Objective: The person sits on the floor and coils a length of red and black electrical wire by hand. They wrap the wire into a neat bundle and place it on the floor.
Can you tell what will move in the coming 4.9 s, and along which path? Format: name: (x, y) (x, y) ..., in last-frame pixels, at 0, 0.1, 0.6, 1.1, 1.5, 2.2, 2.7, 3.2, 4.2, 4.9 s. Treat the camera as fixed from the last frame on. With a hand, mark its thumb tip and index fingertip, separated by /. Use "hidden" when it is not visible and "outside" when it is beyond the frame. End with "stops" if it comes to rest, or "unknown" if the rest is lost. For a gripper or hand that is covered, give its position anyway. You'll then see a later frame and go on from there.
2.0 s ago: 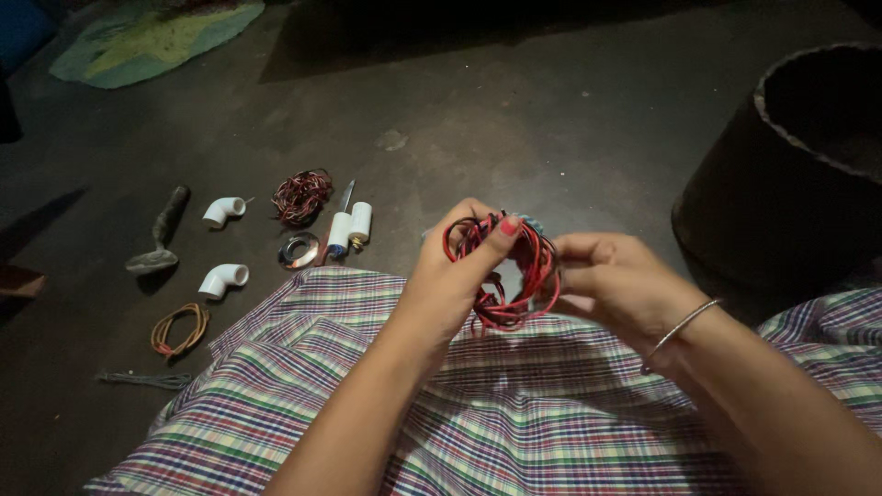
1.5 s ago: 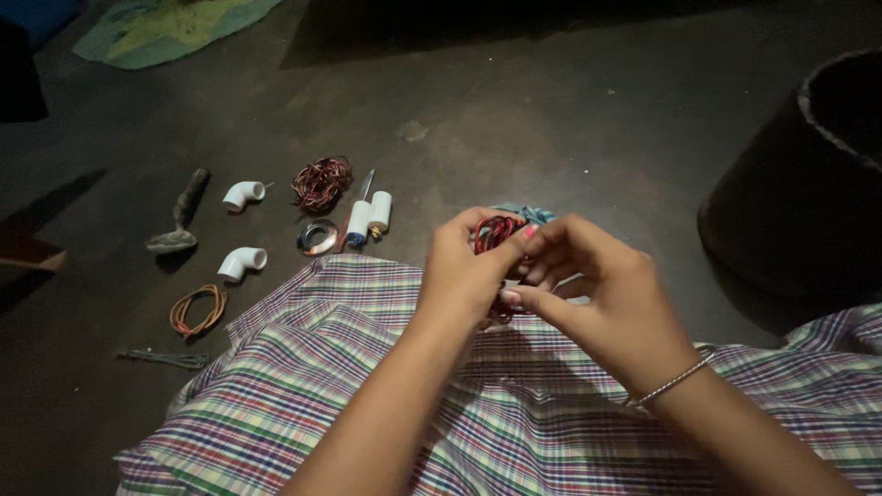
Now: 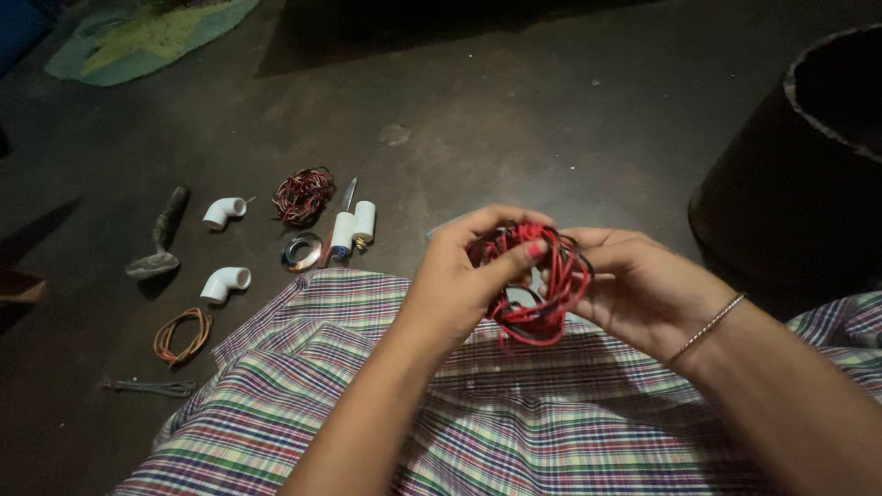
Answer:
red and black wire coil: (535, 282) (523, 273) (542, 285) (545, 281) (539, 277) (533, 285) (551, 267) (561, 295) (446, 276) (456, 205)
left hand: (539, 246)/(545, 226) (529, 237)/(530, 220) (534, 258)/(526, 239) (544, 270)/(535, 249) (523, 254)/(523, 234) (519, 270)/(526, 262) (521, 244)/(536, 250) (551, 226)/(563, 262) (418, 238)/(436, 254) (427, 184)/(432, 205)
right hand: (562, 247)/(531, 246) (574, 228)/(548, 243) (545, 270)/(548, 239) (561, 267)/(539, 240) (547, 275)/(547, 254) (545, 277)/(535, 268) (567, 254)/(549, 239) (581, 273)/(572, 266) (554, 309)/(577, 235) (598, 302)/(596, 224)

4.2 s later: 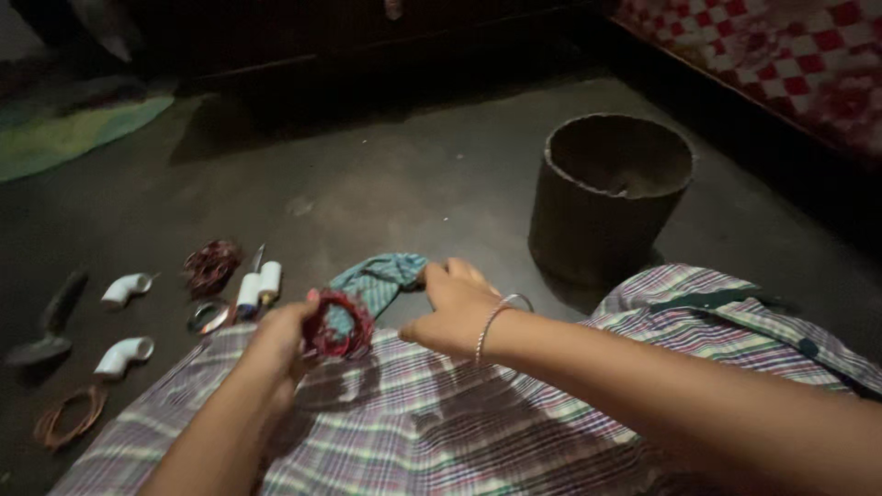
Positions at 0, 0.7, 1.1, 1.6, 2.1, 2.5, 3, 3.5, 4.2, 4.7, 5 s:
red and black wire coil: (338, 327) (359, 267) (352, 284) (360, 287) (362, 286) (359, 285) (312, 250) (302, 239) (296, 225) stops
left hand: (311, 295)/(328, 308) (326, 255)/(332, 271) (324, 277)/(305, 277) (359, 311)/(338, 264) (371, 311)/(338, 271) (368, 305)/(337, 279) (334, 265)/(277, 235) (315, 258)/(258, 231) (326, 229)/(281, 184) (398, 265)/(367, 189) (379, 312)/(345, 242)
right hand: (406, 334)/(428, 280) (464, 335)/(457, 274) (453, 336)/(457, 278) (449, 335)/(455, 289) (456, 347)/(463, 271) (454, 351)/(464, 263) (449, 341)/(465, 271) (476, 325)/(419, 261) (476, 320)/(394, 252) (464, 297)/(428, 230) (564, 303)/(555, 190)

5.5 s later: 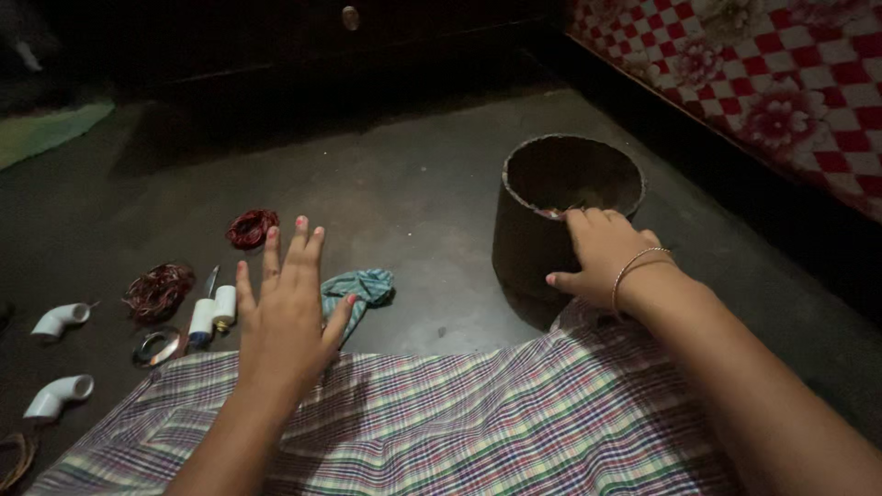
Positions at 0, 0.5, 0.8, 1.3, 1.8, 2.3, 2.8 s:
dark cylindrical bin: (562, 220) (576, 255) (584, 254) stops
small red plastic cap: hidden (551, 259) (551, 259) (551, 259) (548, 260) (553, 260) (577, 216)
left hand: (352, 296)/(312, 230) (356, 296)/(327, 233) (358, 297)/(331, 233) (357, 301)/(330, 235) (358, 300)/(340, 236) (352, 304)/(338, 241) (349, 305)/(334, 241)
right hand: (554, 282)/(571, 218) (562, 350)/(586, 269) (563, 351)/(588, 268) (565, 262)/(574, 226) (555, 279)/(527, 260) (562, 287)/(526, 262) (591, 205)/(583, 202)

